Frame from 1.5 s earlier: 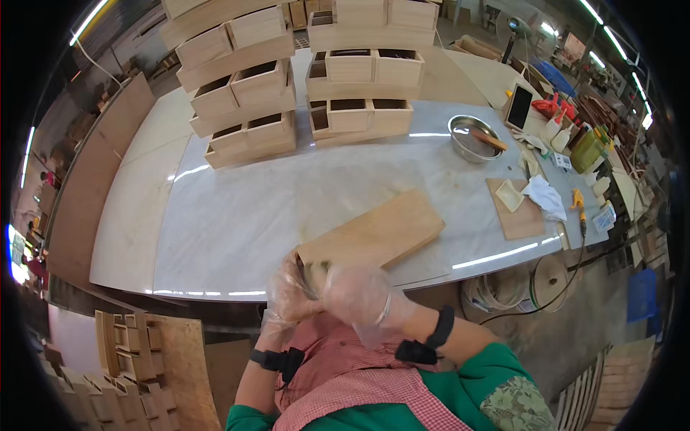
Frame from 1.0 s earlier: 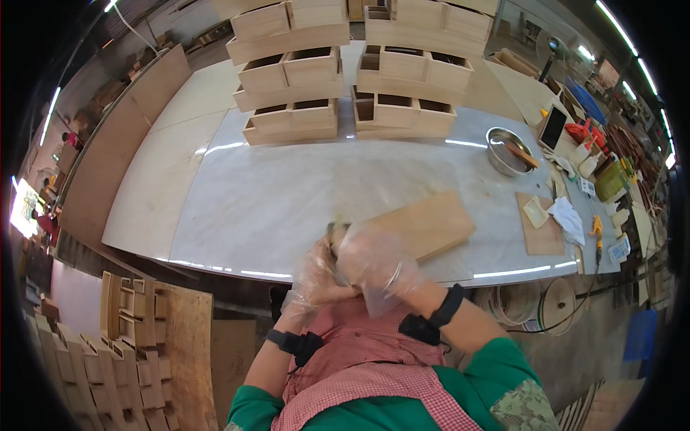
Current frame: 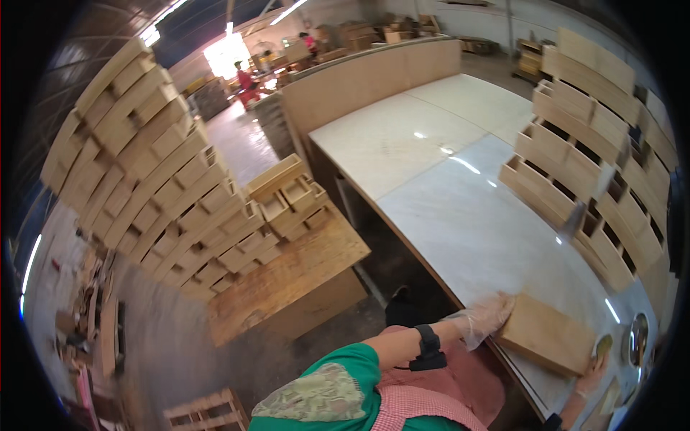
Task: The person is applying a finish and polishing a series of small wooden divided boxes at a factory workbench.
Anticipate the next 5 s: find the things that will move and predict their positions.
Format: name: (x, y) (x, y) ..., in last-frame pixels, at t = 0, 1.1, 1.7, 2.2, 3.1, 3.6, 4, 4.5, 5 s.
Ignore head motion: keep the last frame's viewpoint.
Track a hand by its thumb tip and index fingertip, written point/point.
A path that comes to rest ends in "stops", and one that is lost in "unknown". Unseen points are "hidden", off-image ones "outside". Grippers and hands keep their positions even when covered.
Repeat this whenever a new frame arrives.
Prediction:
long wooden box: (546, 335) (297, 180) (291, 184) (286, 183) (289, 181) (289, 181) (289, 181) hidden hidden
long wooden box: hidden hidden hidden hidden (615, 63) (619, 67) (595, 61) (588, 47) (535, 335)
long wooden box: (595, 60) (595, 60) (595, 60) (595, 60) (595, 60) (602, 46) (573, 39) (571, 8) (574, 289)
small green polishing pad: (603, 346) (548, 285) (521, 273) (523, 274) (566, 370) (566, 367) (566, 368) (565, 370) hidden
left hand: (514, 304)/(509, 299) (291, 213)/(295, 211) (278, 202)/(275, 200) (280, 204)/(279, 202) (471, 99)/(464, 85) (593, 35)/(575, 29) (559, 29)/(554, 27) (529, 25)/(523, 21) (515, 288)/(526, 282)
right hand: (597, 360)/(605, 351) (544, 299)/(549, 288) (510, 261)/(512, 257) (507, 263)/(508, 259) (560, 373)/(567, 365) (565, 366)/(565, 358) (565, 364)/(566, 356) (561, 379)/(563, 372) unknown

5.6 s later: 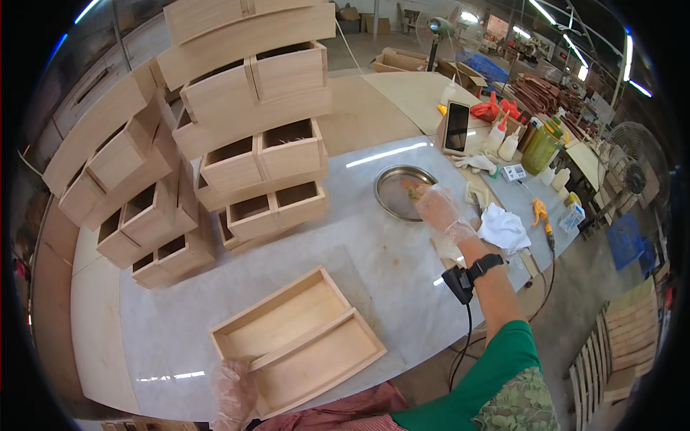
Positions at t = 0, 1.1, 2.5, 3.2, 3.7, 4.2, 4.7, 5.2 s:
small green polishing pad: (414, 194) (418, 189) (332, 274) (214, 316) (215, 331) (228, 358) (356, 295) (346, 299)
left hand: (255, 375)/(252, 362) (243, 373)/(246, 354) (266, 366)/(260, 356) (272, 360)/(268, 353) (255, 374)/(241, 359) (256, 370)/(239, 354) stops
right hand: (420, 202)/(420, 201) (421, 200)/(420, 196) (340, 283)/(341, 277) (232, 322)/(231, 317) (233, 344)/(225, 341) (238, 358)/(227, 355) (358, 304)/(364, 300) (349, 311)/(360, 306)

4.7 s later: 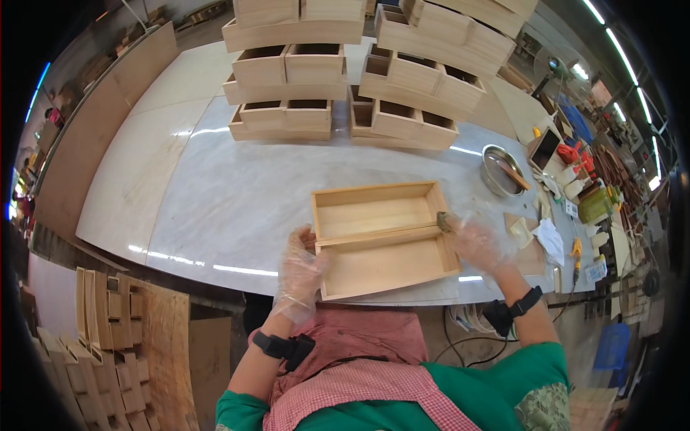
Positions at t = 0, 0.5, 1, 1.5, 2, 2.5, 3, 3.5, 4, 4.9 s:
long wooden box: (386, 264) (384, 264) (397, 258) (387, 259) (386, 262) (386, 260) (406, 258) (388, 260) (388, 261) (376, 261)
small green polishing pad: (444, 222) (434, 222) (312, 252) (315, 284) (442, 269) (463, 262) (335, 234) (463, 232) (461, 226) (427, 220)
left hand: (331, 249)/(309, 229) (330, 248)/(308, 228) (353, 297)/(333, 244) (343, 288)/(330, 247) (348, 296)/(317, 243) (344, 298)/(335, 260) (341, 297)/(333, 259) (338, 301)/(326, 257) (318, 273)/(322, 256) (348, 300)/(342, 271)
right hand: (444, 229)/(447, 230) (434, 232)/(440, 234) (336, 266)/(334, 259) (325, 293)/(325, 282) (434, 283)/(436, 278) (463, 277)/(464, 270) (355, 245)/(358, 245) (459, 244)/(462, 245) (459, 242)/(456, 228) (423, 239)/(422, 241)

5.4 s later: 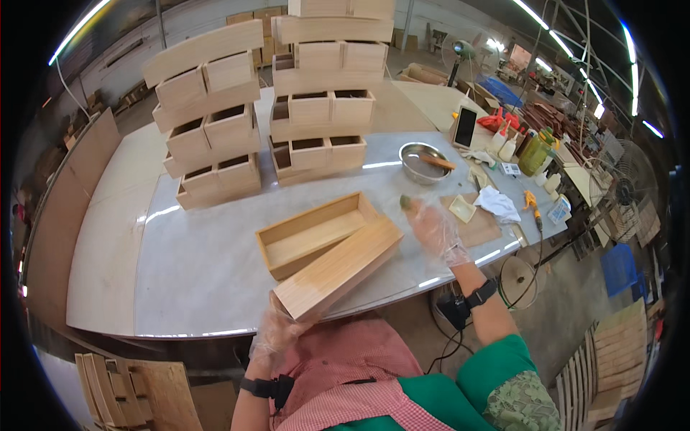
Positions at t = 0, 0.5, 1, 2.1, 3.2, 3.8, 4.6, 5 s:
long wooden box: (337, 268) (333, 274) (339, 269) (345, 265) (344, 267) (324, 272) (297, 260) (294, 259)
small green polishing pad: (406, 203) (370, 233) (327, 264) (295, 278) (317, 293) (411, 209) (271, 219) (248, 222)
left hand: (320, 317)/(293, 286) (321, 316)/(295, 288) (322, 316)/(292, 285) (326, 315)/(303, 283) (322, 316)/(297, 283) (307, 318)/(273, 279) (318, 285)/(293, 237) (317, 284)/(287, 233)
right hand: (408, 215)/(410, 217) (373, 249)/(375, 246) (335, 277)/(335, 273) (307, 286)/(301, 278) (345, 299)/(332, 284) (408, 226)/(406, 212) (301, 224)/(304, 212) (280, 237)/(267, 224)

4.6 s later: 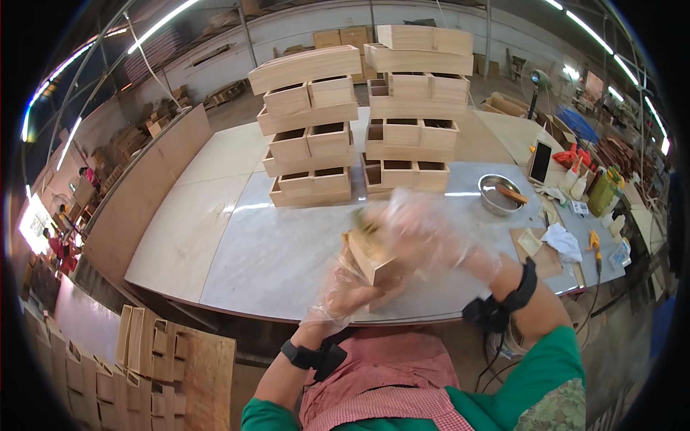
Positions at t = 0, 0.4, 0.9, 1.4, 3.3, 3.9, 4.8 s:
long wooden box: (377, 262) (375, 261) (378, 252) (382, 247) (422, 280) (393, 299) (413, 278)
small green polishing pad: (364, 222) (344, 221) (367, 224) (395, 222) (500, 199) (501, 195) (424, 258)
left hand: (391, 286)/(378, 242) (390, 285)/(372, 238) (383, 284)/(363, 235) (383, 280)/(365, 234) (432, 297)/(421, 262) (356, 331)/(337, 295) (385, 313)/(367, 285)
right hand: (388, 230)/(392, 220) (369, 237)/(360, 225) (382, 257)/(385, 243) (406, 243)/(397, 227) (498, 209)/(501, 205) (506, 211)/(506, 204) (432, 266)/(434, 262)

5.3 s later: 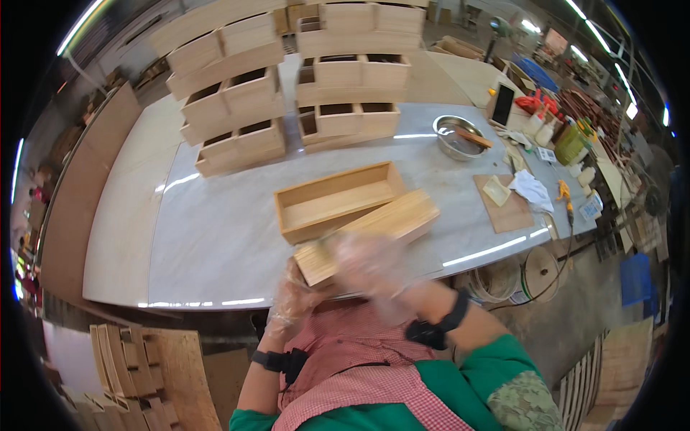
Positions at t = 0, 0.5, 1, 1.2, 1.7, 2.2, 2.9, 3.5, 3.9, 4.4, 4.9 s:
long wooden box: (367, 237) (369, 237) (368, 239) (365, 240) (364, 240) (359, 243) (362, 240) (353, 213) (371, 196) (388, 189) (384, 188)
small green polishing pad: (328, 244) (304, 255) (390, 229) (404, 215) (422, 206) (413, 194) (431, 181) (383, 169) (368, 157) (375, 136) (365, 150)
left hand: (338, 288)/(315, 255) (338, 286)/(317, 250) (343, 288)/(319, 252) (342, 288)/(314, 252) (340, 287)/(314, 253) (338, 289)/(314, 253) (333, 288)/(303, 254) (355, 259)/(311, 189) (379, 225)/(353, 185) (407, 209)/(377, 172) (405, 211)/(377, 171)
right hand: (352, 254)/(353, 252) (316, 260)/(318, 254) (393, 242)/(393, 228) (402, 233)/(402, 224) (427, 217)/(430, 218) (410, 210)/(412, 211) (432, 194)/(434, 183) (407, 193)/(399, 167) (386, 201)/(382, 189) (390, 175)/(380, 153) (395, 157)/(389, 144)

